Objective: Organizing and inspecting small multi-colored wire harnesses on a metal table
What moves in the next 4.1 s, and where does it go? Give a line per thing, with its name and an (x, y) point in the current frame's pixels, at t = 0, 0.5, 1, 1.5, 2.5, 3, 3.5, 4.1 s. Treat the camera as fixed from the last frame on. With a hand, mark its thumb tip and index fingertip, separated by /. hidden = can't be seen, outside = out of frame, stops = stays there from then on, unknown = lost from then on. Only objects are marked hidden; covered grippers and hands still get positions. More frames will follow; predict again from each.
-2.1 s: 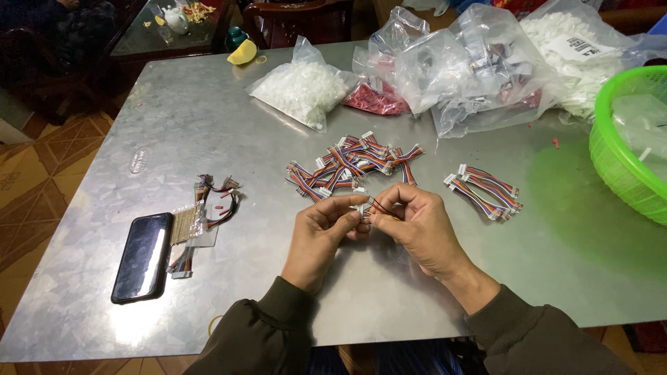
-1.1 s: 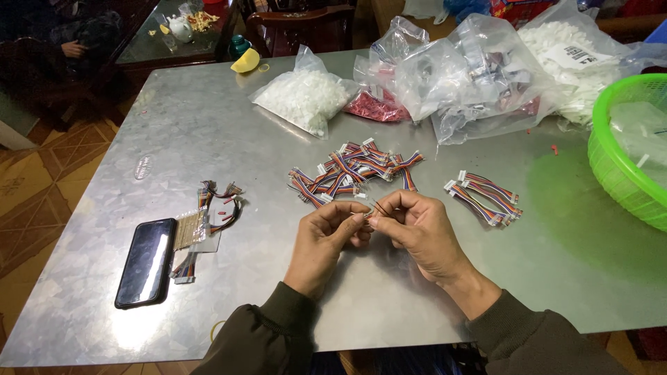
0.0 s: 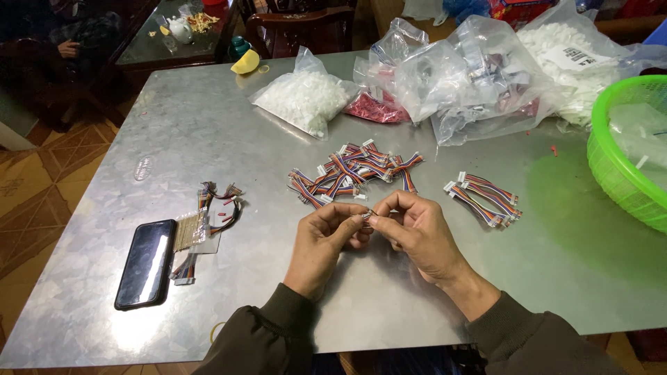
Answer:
multi-colored wire harness with white connectors: (374, 216) (375, 219) (373, 219) (373, 220) (371, 221) (370, 221) (459, 188) (471, 196)
left hand: (363, 218)/(366, 209) (362, 220)/(367, 209) (360, 220)/(367, 207) (362, 221)/(367, 209) (361, 219)/(369, 208) (363, 219)/(372, 210) (316, 214)/(317, 182) (332, 226)/(336, 195)
right hand: (370, 220)/(379, 221) (371, 224)/(383, 225) (368, 225)/(380, 226) (372, 219)/(381, 221) (371, 224)/(380, 227) (370, 225)/(378, 226) (444, 188)/(453, 192) (389, 217)/(384, 217)

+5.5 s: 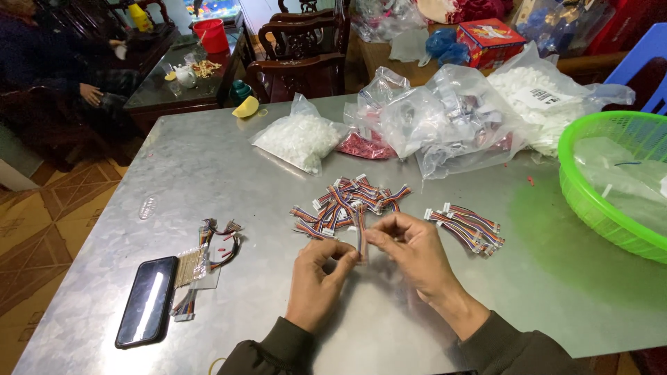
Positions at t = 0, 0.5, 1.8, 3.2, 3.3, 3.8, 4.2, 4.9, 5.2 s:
multi-colored wire harness with white connectors: (362, 231) (383, 236) (377, 236) (371, 243) (371, 243) (364, 251) (363, 245) (371, 237) (373, 238)
left hand: (356, 256)/(357, 262) (351, 266)/(343, 264) (342, 240)/(346, 233) (348, 246)/(354, 238) (347, 245)/(354, 242) (347, 246)/(355, 239) (350, 244)/(353, 245) (349, 245)/(353, 245) (350, 251)/(354, 234)
right hand: (366, 234)/(369, 235) (374, 225)/(377, 229) (360, 246)/(360, 240) (356, 251)/(356, 252) (356, 255)/(356, 253) (356, 258)/(358, 264) (354, 252)/(356, 258) (360, 249)/(366, 251) (365, 254)/(373, 254)

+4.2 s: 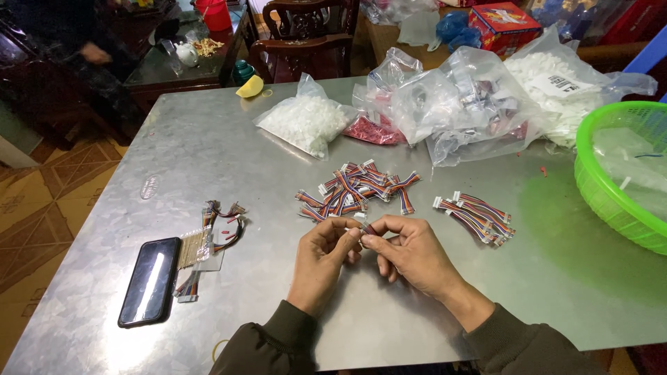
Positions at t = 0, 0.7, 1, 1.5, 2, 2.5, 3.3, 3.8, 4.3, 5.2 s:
right hand: (362, 238)/(363, 245) (368, 236)/(374, 238) (373, 241)/(381, 241) (370, 238)/(377, 242) stops

